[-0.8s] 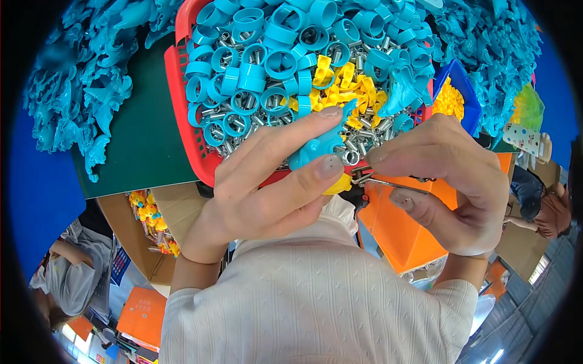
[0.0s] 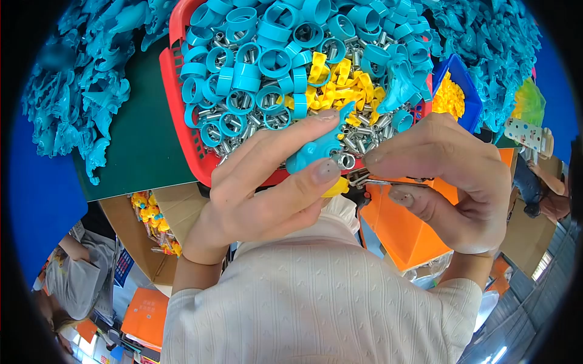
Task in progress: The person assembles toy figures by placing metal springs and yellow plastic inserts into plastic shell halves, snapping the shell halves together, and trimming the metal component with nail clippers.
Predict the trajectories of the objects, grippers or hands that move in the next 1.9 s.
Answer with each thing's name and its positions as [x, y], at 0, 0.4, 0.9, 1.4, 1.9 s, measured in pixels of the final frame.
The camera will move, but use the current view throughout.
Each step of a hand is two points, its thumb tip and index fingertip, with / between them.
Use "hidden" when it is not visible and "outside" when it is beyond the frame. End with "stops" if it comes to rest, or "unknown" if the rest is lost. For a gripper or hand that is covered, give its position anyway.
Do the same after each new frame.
metal nail clippers: [378, 179] [373, 184] [368, 187] stops
left hand: [318, 177]/[349, 162] [320, 173]/[341, 169] [321, 188]/[352, 171] [325, 193]/[354, 175] [325, 194]/[359, 174]
right hand: [397, 202]/[389, 171] [394, 201]/[387, 174] [393, 202]/[389, 182] stops

